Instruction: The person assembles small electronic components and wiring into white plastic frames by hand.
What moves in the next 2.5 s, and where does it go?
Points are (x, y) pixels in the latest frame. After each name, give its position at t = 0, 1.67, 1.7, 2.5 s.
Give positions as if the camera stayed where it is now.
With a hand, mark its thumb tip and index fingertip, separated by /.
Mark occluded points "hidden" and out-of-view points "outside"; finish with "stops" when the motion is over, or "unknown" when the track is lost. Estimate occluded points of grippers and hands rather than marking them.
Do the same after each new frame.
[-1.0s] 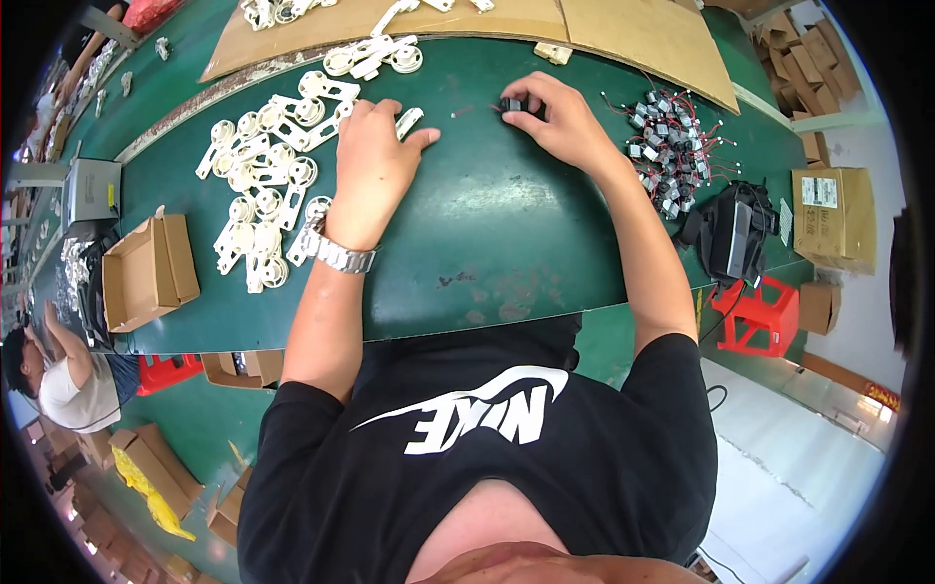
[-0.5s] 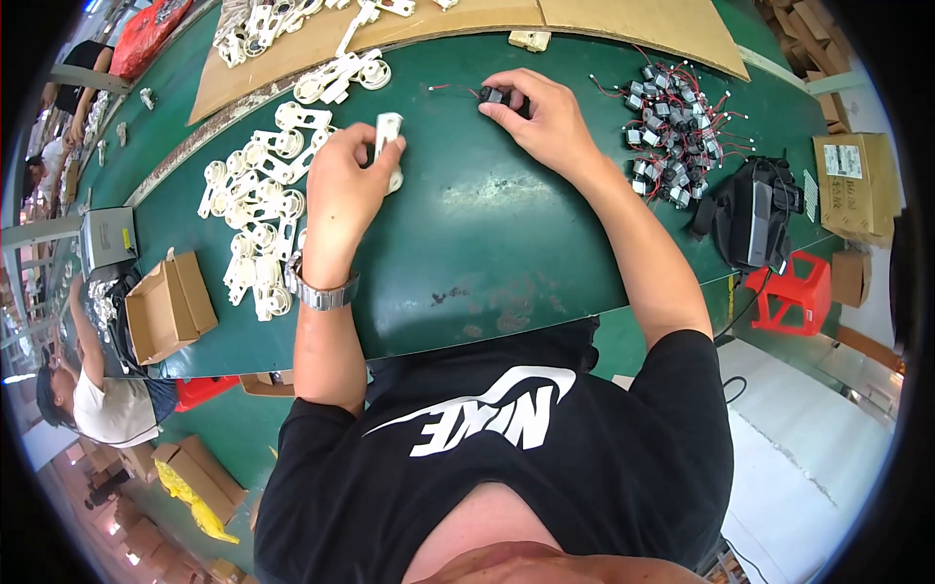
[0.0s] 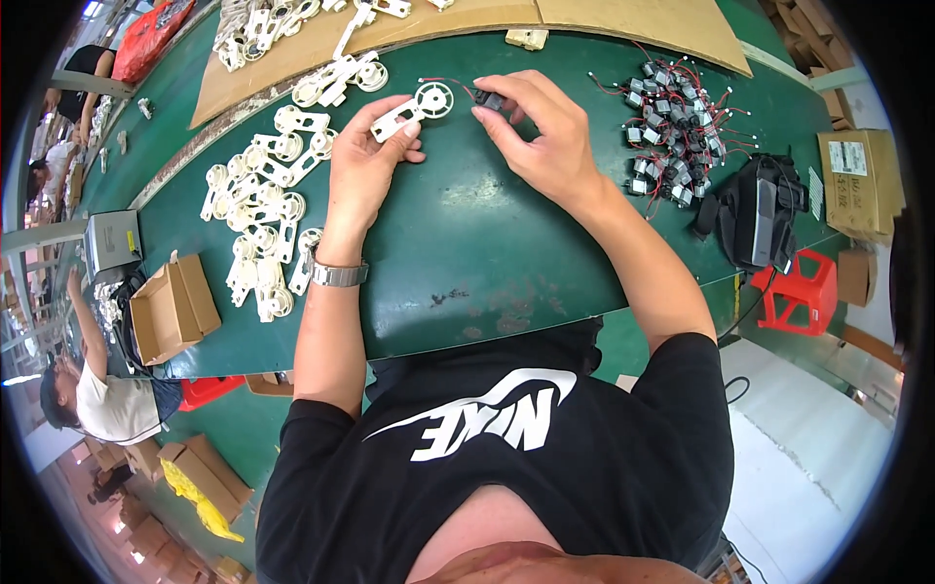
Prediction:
white plastic frame: (413, 111) (449, 126) (448, 125) (461, 133)
small black component with wires: (492, 102) (470, 125) (471, 124) (480, 129)
left hand: (411, 118)/(409, 99) (437, 125)/(442, 117) (437, 125)/(443, 117) (441, 132)/(451, 126)
right hand: (482, 113)/(484, 87) (481, 134)/(467, 114) (480, 134)/(467, 114) (472, 136)/(456, 112)

